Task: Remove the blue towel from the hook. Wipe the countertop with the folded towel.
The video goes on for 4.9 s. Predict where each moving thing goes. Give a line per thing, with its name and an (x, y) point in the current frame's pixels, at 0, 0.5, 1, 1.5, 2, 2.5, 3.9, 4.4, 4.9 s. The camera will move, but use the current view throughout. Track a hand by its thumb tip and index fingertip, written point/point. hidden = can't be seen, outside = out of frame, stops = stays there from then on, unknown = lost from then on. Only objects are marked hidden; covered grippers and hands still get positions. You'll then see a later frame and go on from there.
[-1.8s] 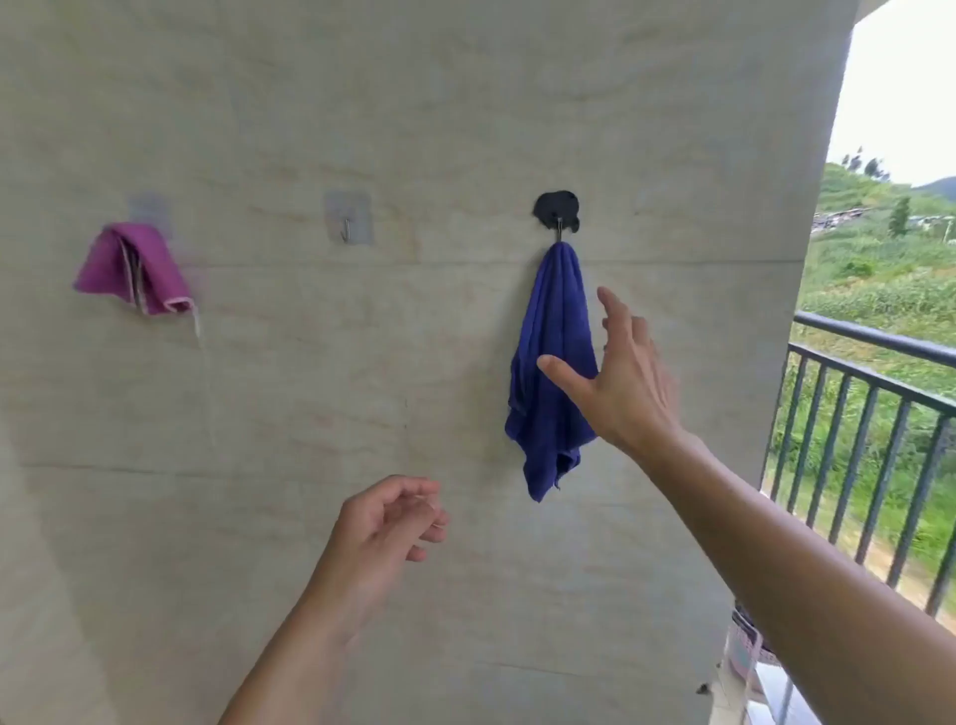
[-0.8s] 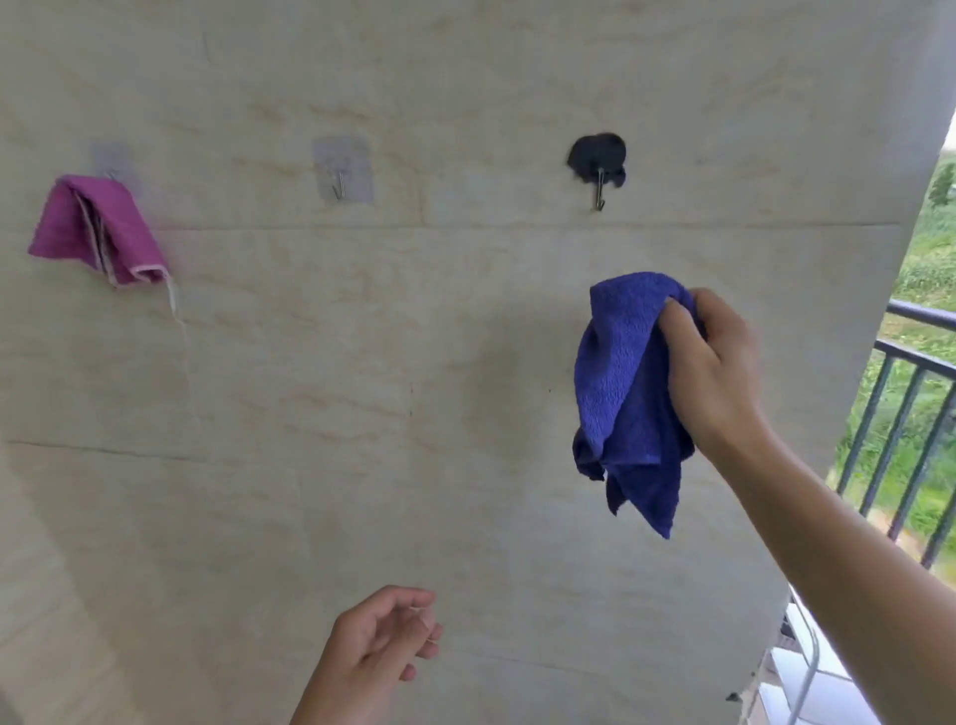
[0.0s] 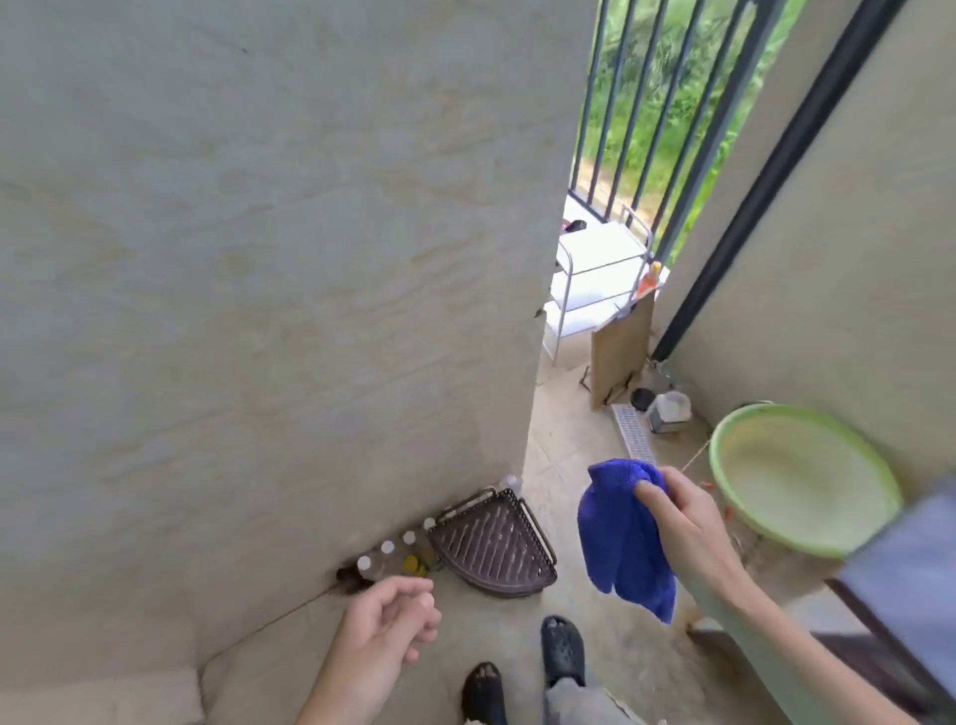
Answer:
blue towel: (624, 535) outside outside outside hidden hidden hidden hidden hidden
left hand: (436, 599)/(436, 597) (623, 607)/(636, 611) outside outside unknown
right hand: (633, 484)/(626, 496) outside outside outside unknown

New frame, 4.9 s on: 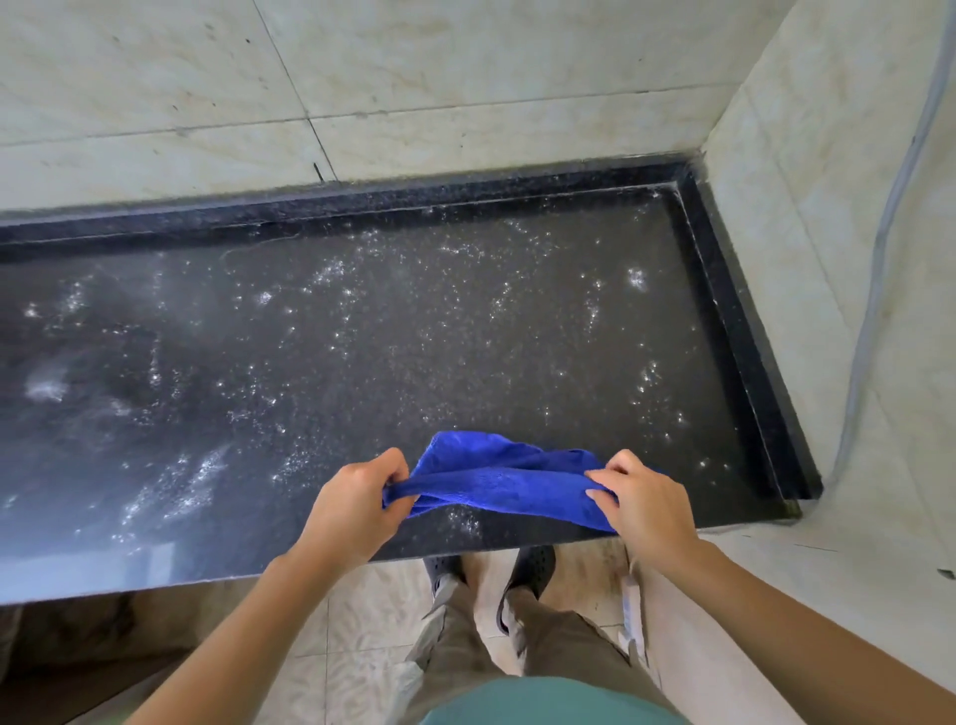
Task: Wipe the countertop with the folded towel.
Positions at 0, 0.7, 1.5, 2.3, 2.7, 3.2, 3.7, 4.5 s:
blue towel: (500, 478) (517, 484) (508, 440) (521, 433) (513, 425) (444, 427) (446, 427) (448, 420)
left hand: (402, 497)/(398, 493) (385, 468)/(334, 467) (455, 550)/(437, 519) (379, 421)/(398, 405) (416, 477)/(421, 445) (382, 481)/(380, 460) (399, 460)/(404, 442) (357, 477)/(365, 459)
right hand: (592, 499)/(591, 484) (661, 409)/(657, 421) (599, 525)/(608, 505) (643, 389)/(632, 379) (611, 414)/(648, 398) (461, 393)/(468, 372) (507, 402)/(526, 387) (422, 458)/(429, 436)

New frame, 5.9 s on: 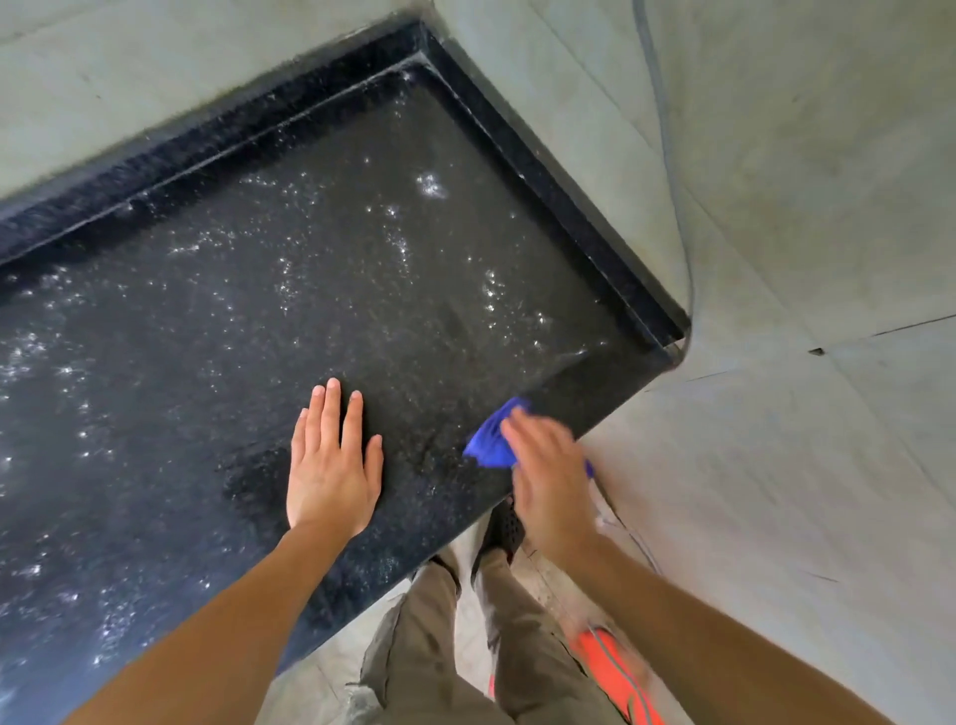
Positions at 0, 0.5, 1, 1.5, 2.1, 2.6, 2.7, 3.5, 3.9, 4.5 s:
blue towel: (508, 439) (499, 406) (522, 319) (529, 273) (511, 347) (594, 354) (504, 423) (373, 470) (433, 327) (471, 248)
left hand: (371, 435)/(346, 399) (372, 433)/(346, 399) (372, 434)/(346, 398) (373, 433)/(348, 401) (370, 434)/(348, 400) (372, 435)/(348, 399) (370, 434)/(349, 399) (293, 397)/(281, 370) (304, 359)/(276, 326) (304, 359)/(277, 333)
right hand: (515, 464)/(505, 422) (504, 428)/(492, 388) (524, 343)/(521, 303) (502, 288)/(518, 261) (510, 370)/(511, 344) (581, 367)/(593, 340) (502, 448)/(499, 417) (388, 475)/(373, 453) (419, 342)/(427, 316) (459, 265)/(468, 237)

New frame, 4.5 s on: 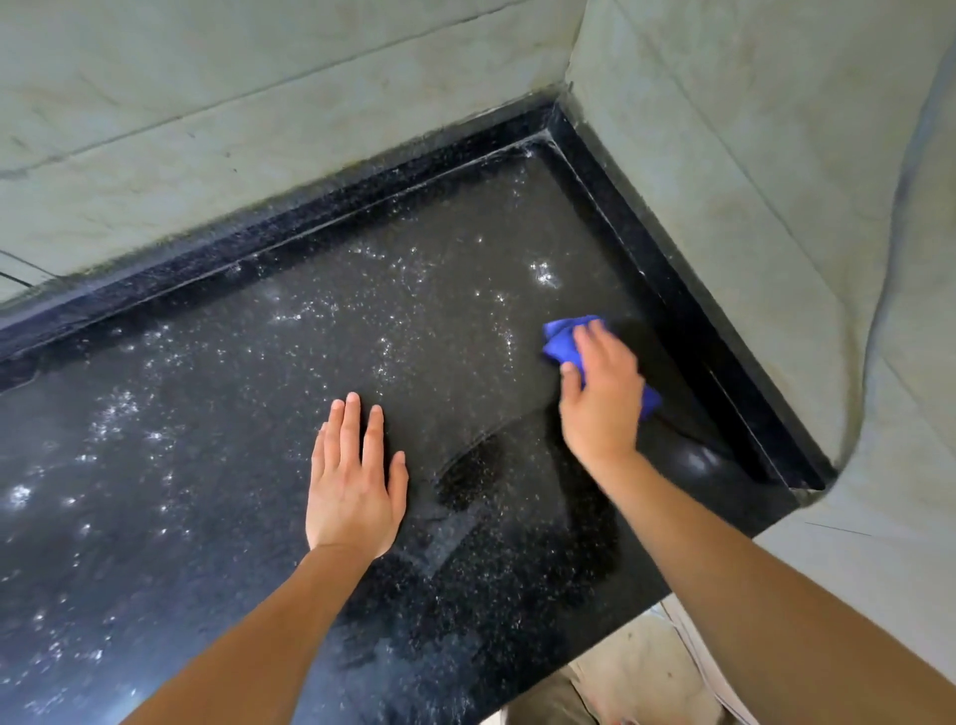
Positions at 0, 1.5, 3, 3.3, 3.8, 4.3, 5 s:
blue towel: (584, 350) (577, 281) (487, 269) (471, 225) (481, 183) (521, 159) (390, 262)
left hand: (394, 453)/(366, 415) (394, 450)/(369, 416) (348, 381)/(300, 356) stops
right hand: (570, 368)/(580, 336) (589, 285)/(592, 255) (503, 278)/(494, 247) (476, 247)/(476, 208) (483, 203)/(486, 165) (514, 169)/(528, 140) (405, 281)/(387, 252)

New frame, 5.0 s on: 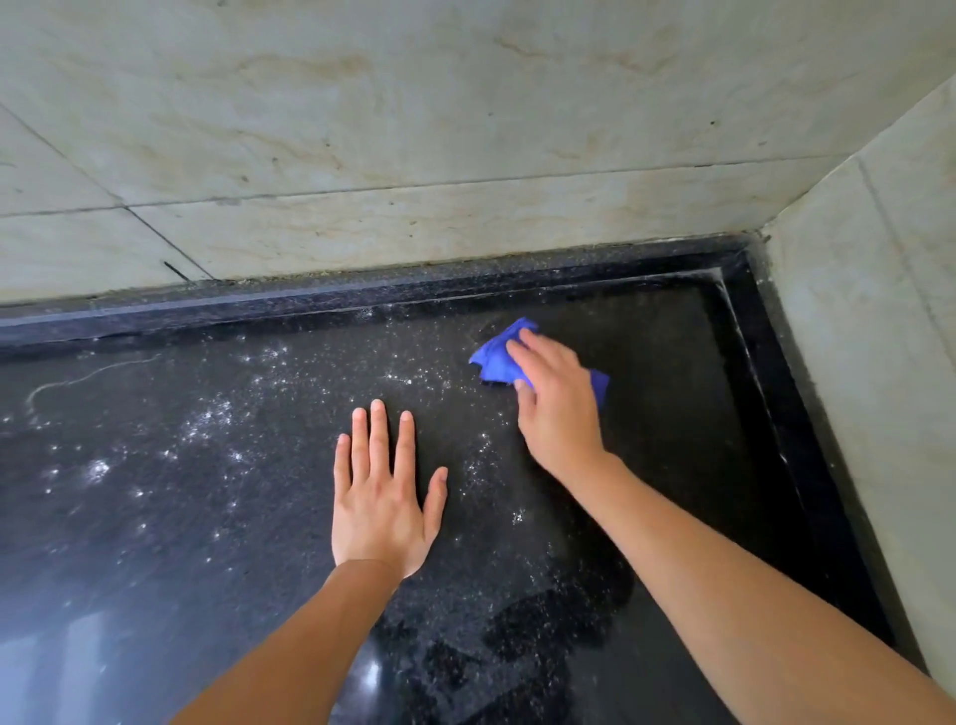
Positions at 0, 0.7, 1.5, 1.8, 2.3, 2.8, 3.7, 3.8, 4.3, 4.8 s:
blue towel: (518, 357) (494, 578) (532, 570) (400, 617) (426, 492) (481, 378) (418, 352) (521, 323) (323, 361) (751, 470)
left hand: (434, 467)/(397, 420) (429, 465)/(396, 421) (342, 489)/(329, 447) (315, 509)/(298, 461) (316, 511)/(299, 463) (317, 511)/(300, 463) (318, 510)/(303, 466) (317, 510)/(303, 464) (317, 510)/(303, 466) (318, 509)/(298, 472)
right hand: (527, 383)/(518, 346) (514, 606)/(478, 569) (557, 601)/(550, 546) (412, 661)/(395, 607) (446, 531)/(430, 483) (489, 411)/(487, 367) (447, 360)/(425, 328) (532, 329)/(533, 301) (345, 369)/(317, 338) (752, 478)/(753, 420)

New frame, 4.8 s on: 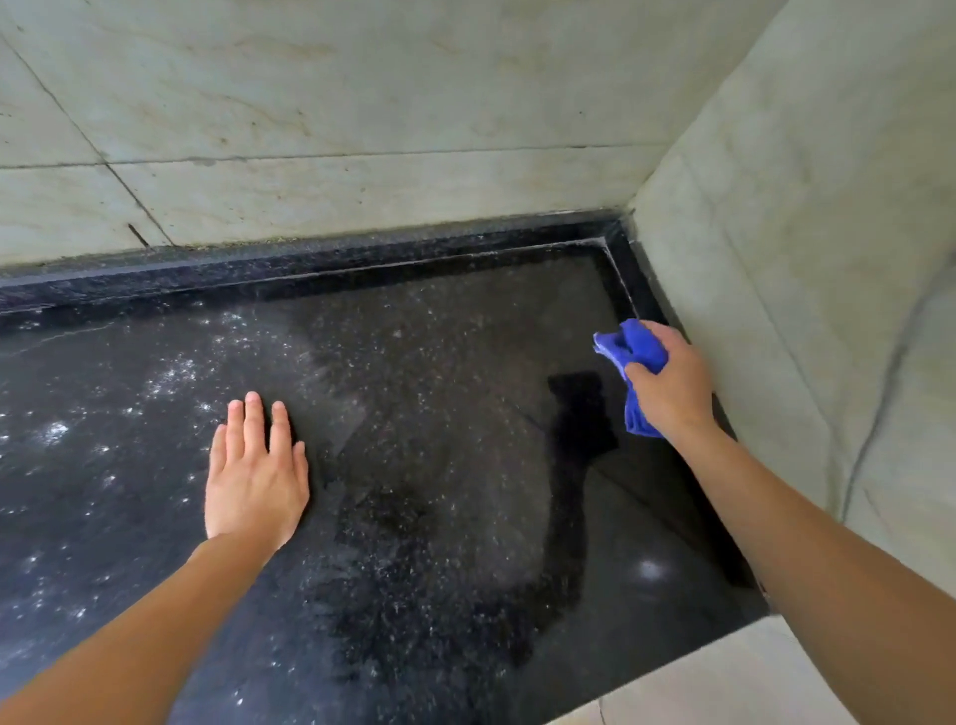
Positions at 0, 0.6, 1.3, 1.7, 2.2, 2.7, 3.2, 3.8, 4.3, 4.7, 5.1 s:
blue towel: (635, 363) (724, 511) (662, 406) (646, 329) (681, 413) (632, 301) (613, 236) (569, 236) (495, 269) (403, 277) (484, 253)
left hand: (291, 444)/(267, 419) (383, 442)/(361, 405) (385, 438)/(360, 402) (385, 438)/(358, 406) (389, 439)/(360, 409) stops
right hand: (636, 368)/(633, 327) (727, 552)/(705, 518) (681, 434)/(656, 404) (665, 369)/(653, 331) (702, 476)/(681, 433) (638, 333)/(630, 298) (617, 270)/(611, 236) (586, 224)/(596, 220) (505, 261)/(505, 256) (411, 259)/(429, 248) (491, 239)/(511, 230)

